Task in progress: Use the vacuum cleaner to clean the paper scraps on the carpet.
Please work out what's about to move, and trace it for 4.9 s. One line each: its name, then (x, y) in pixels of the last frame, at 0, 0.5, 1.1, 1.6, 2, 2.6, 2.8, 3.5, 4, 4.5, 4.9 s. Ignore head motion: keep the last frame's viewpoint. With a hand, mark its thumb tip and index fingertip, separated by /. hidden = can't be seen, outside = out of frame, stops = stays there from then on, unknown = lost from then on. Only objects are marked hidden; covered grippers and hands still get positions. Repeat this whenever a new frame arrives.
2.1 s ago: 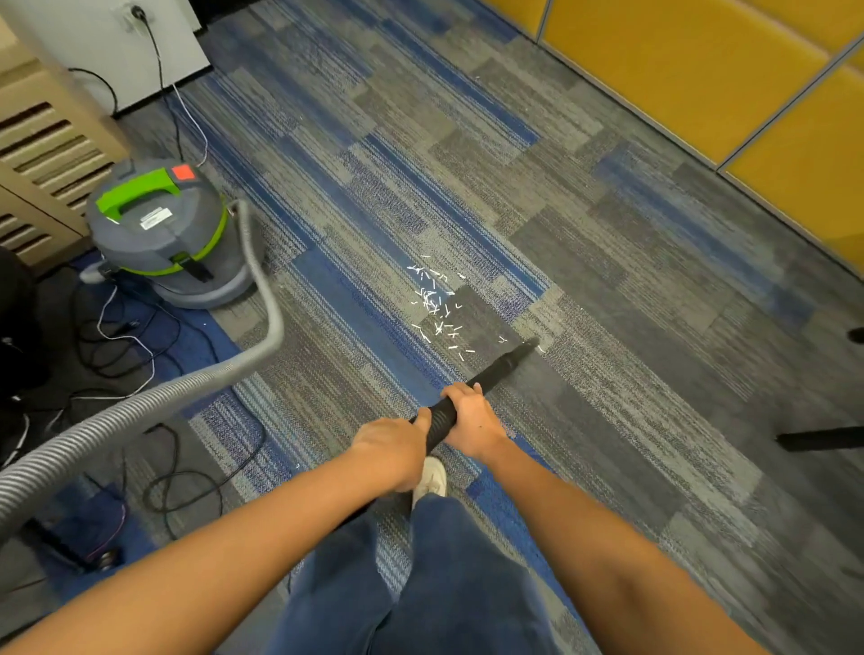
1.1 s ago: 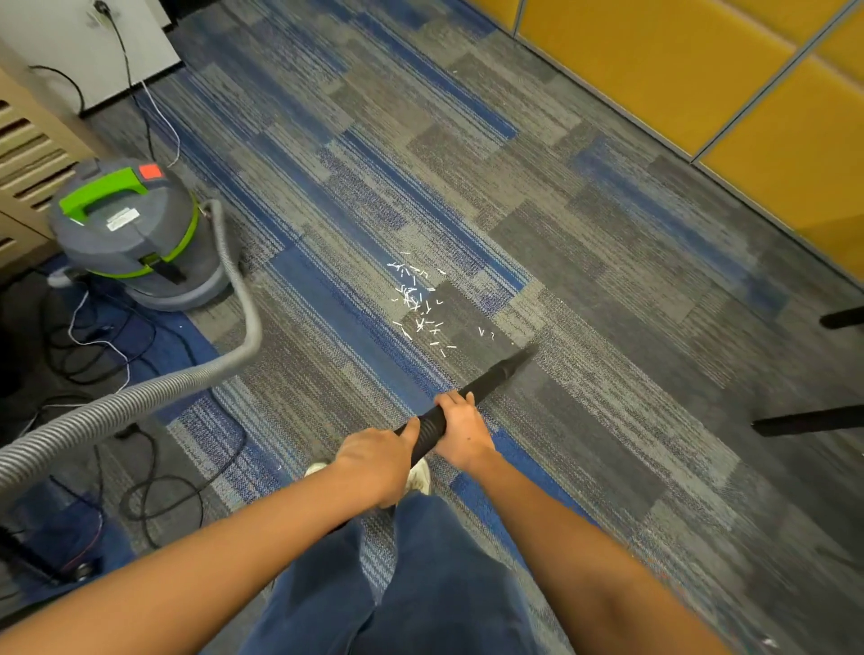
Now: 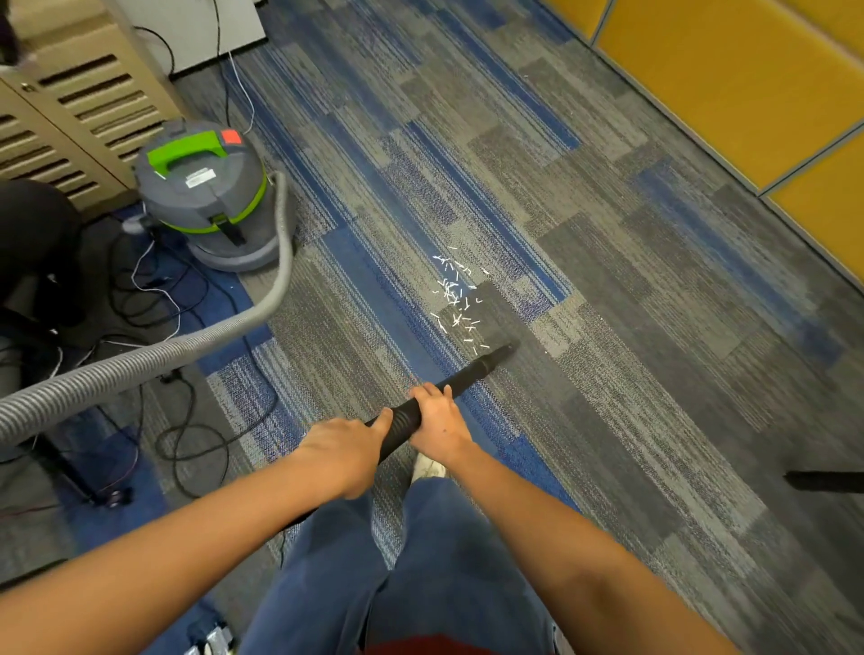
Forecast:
black vacuum wand with nozzle and grey hose: (402, 420) (337, 425) (297, 423) (321, 403) (312, 392) (315, 379) (326, 373) (341, 350) (346, 352) (318, 335) (347, 316)
left hand: (354, 459)/(388, 395) (275, 468)/(317, 400) (224, 463)/(274, 395) (256, 442)/(296, 379) (254, 435)/(288, 371) (263, 418)/(292, 354) (278, 409)/(303, 350) (302, 389)/(320, 330) (308, 380)/(327, 325) (273, 366)/(295, 310) (307, 343)/(327, 294)
right hand: (408, 424)/(410, 404) (345, 433)/(348, 410) (310, 430)/(316, 411) (333, 412)/(334, 392) (324, 403)/(324, 380) (329, 388)/(327, 371) (336, 385)/(335, 361) (352, 360)/(347, 345) (354, 364)/(357, 346) (327, 343)/(329, 329) (353, 327)/(355, 314)

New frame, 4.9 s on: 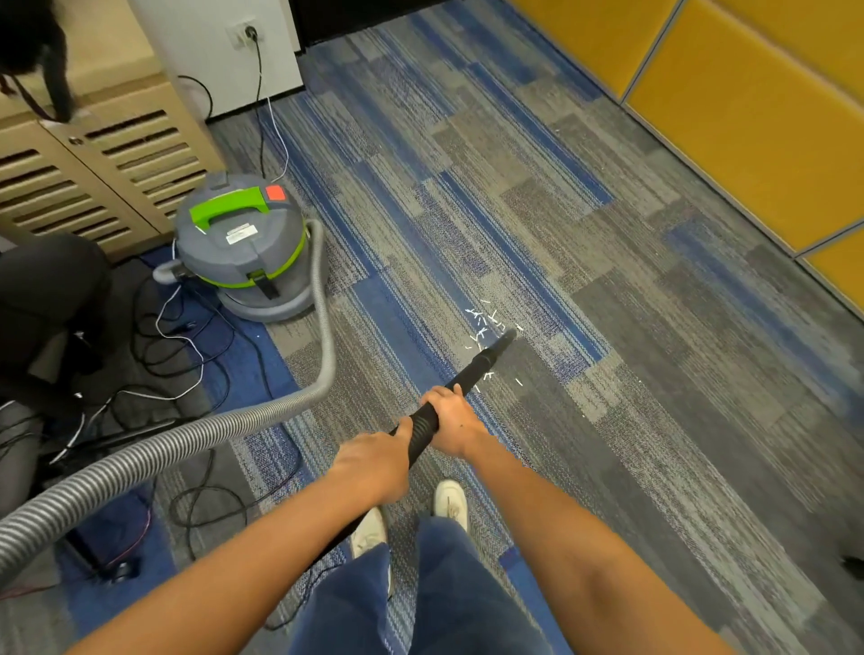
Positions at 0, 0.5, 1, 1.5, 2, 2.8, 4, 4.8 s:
black vacuum wand with nozzle and grey hose: (423, 424) (419, 398) (404, 381) (419, 358) (430, 350) (408, 327) (393, 365) (397, 415)
left hand: (393, 471)/(409, 407) (392, 444)/(406, 377) (375, 421)/(392, 358) (389, 396)/(406, 335) (397, 378)/(416, 326) (379, 335)/(393, 305) (367, 376)/(379, 343) (355, 433)/(371, 401)
right hand: (422, 428)/(423, 411) (415, 406)/(419, 392) (401, 389)/(400, 373) (413, 370)/(414, 354) (425, 364)/(425, 347) (402, 349)/(399, 335) (383, 386)/(385, 366) (382, 429)/(389, 413)

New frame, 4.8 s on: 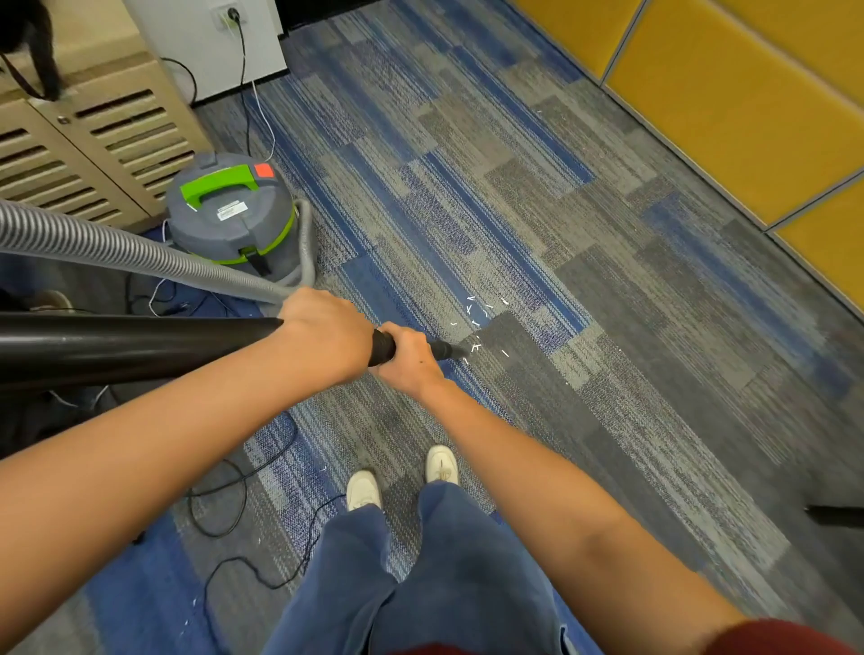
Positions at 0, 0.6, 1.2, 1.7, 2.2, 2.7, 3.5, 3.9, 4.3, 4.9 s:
black vacuum wand with nozzle and grey hose: (382, 347) (398, 358) (412, 340) (417, 333) (459, 342) (425, 326) (388, 315) (414, 308) (409, 291) (408, 265)
left hand: (344, 348)/(358, 328) (360, 358)/(376, 336) (379, 342)/(387, 319) (384, 335)/(395, 314) (432, 340)/(449, 317) (403, 326)/(419, 303) (361, 318)/(375, 292) (385, 305)/(403, 284) (381, 290)/(394, 267) (383, 256)/(395, 238)
right hand: (370, 368)/(376, 353) (385, 377)/(391, 361) (395, 358)/(401, 346) (399, 353)/(405, 339) (440, 358)/(444, 343) (408, 347)/(414, 333) (378, 338)/(381, 325) (405, 327)/(409, 316) (401, 316)/(401, 303) (403, 293)/(401, 278)

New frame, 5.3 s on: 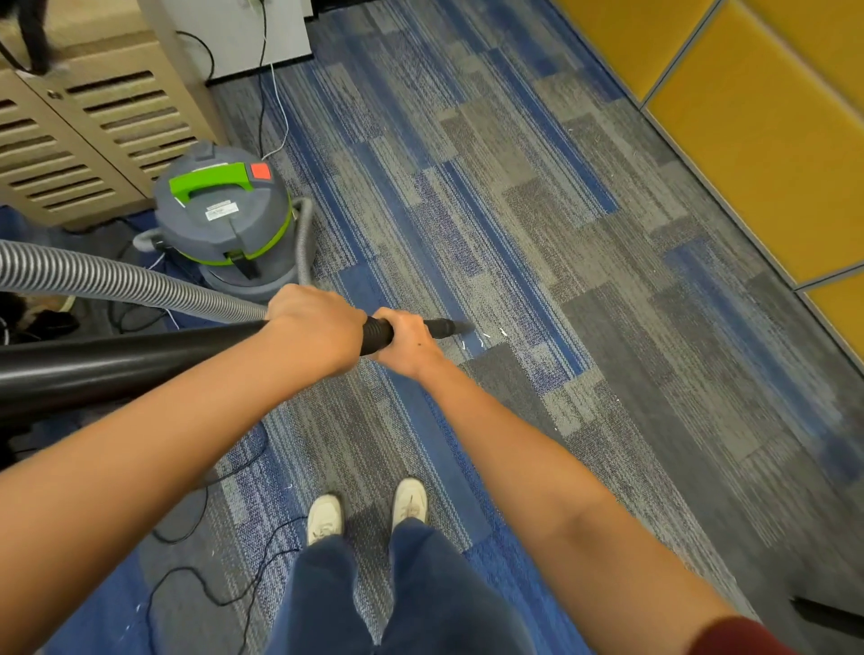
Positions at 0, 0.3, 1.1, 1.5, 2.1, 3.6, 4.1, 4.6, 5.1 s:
black vacuum wand with nozzle and grey hose: (378, 334) (390, 344) (398, 360) (407, 352) (375, 373) (416, 347) (441, 351) (451, 336) (453, 299)
left hand: (334, 342)/(352, 315) (347, 355)/(364, 327) (354, 378)/(379, 339) (364, 367)/(377, 339) (334, 385)/(353, 358) (378, 360)/(394, 329) (410, 364)/(423, 332) (420, 344)/(431, 318) (419, 293)/(429, 271)
right hand: (371, 354)/(373, 338) (381, 364)/(383, 346) (393, 376)/(394, 358) (397, 370)/(398, 353) (368, 388)/(372, 373) (407, 364)/(409, 347) (433, 365)/(434, 353) (442, 355)/(443, 341) (429, 321)/(431, 289)

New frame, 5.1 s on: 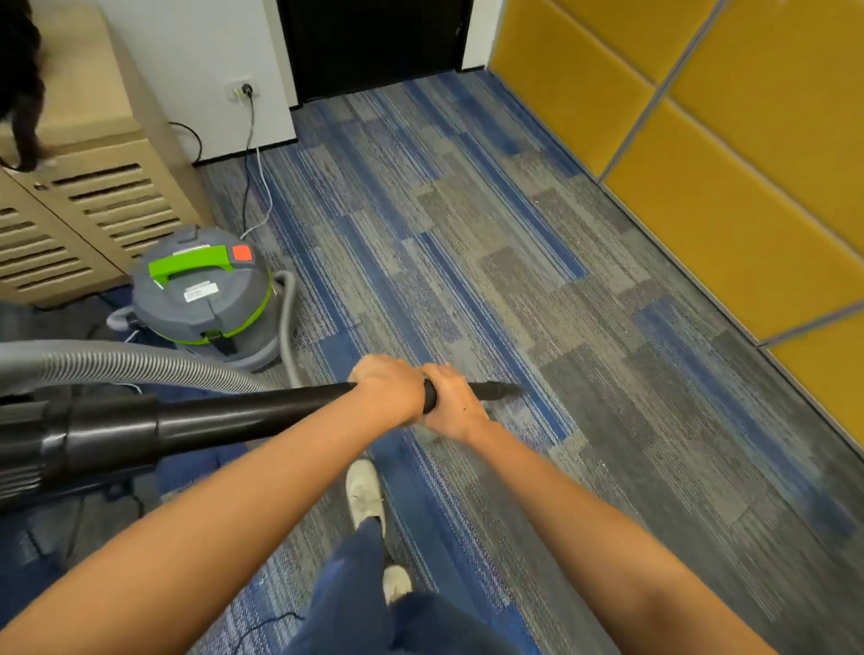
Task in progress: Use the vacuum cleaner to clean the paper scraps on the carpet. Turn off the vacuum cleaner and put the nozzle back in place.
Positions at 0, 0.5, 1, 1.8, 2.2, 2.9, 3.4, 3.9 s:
black vacuum wand with nozzle and grey hose: (427, 396) (348, 218) (372, 55) outside outside outside (157, 75) (159, 81)
left hand: (391, 397)/(401, 371) (309, 196)/(310, 190) outside outside outside (211, 163)/(203, 169) (236, 245)/(232, 239) (251, 264)/(247, 251)
right hand: (403, 416)/(405, 381) (337, 245)/(338, 226) (381, 105)/(388, 83) outside outside outside (153, 81)/(156, 75) (152, 87)/(156, 79)

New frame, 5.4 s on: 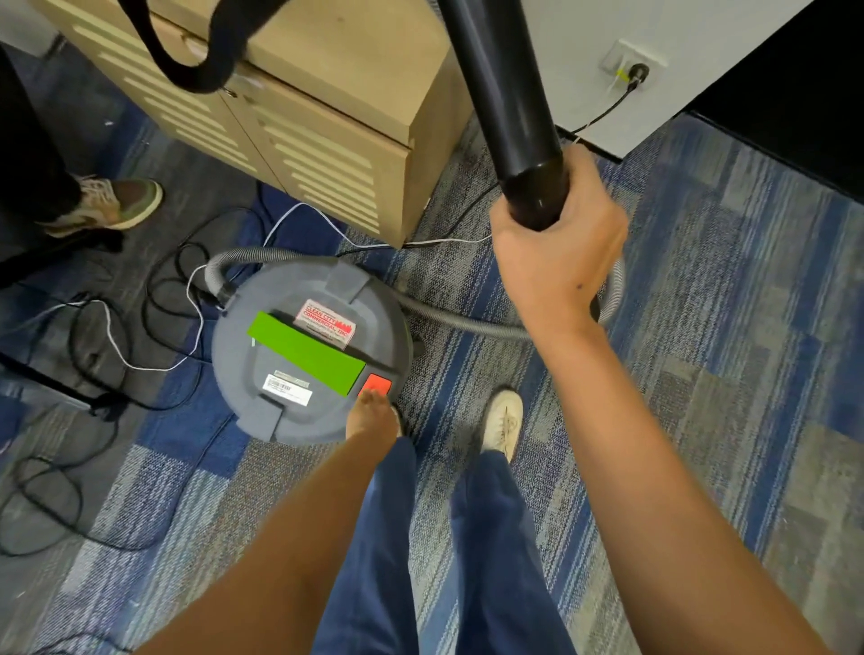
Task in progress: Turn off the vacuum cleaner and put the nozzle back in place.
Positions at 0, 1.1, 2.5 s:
black vacuum wand with nozzle and grey hose: (535, 192) hidden outside
left hand: (378, 416)/(377, 399) outside outside

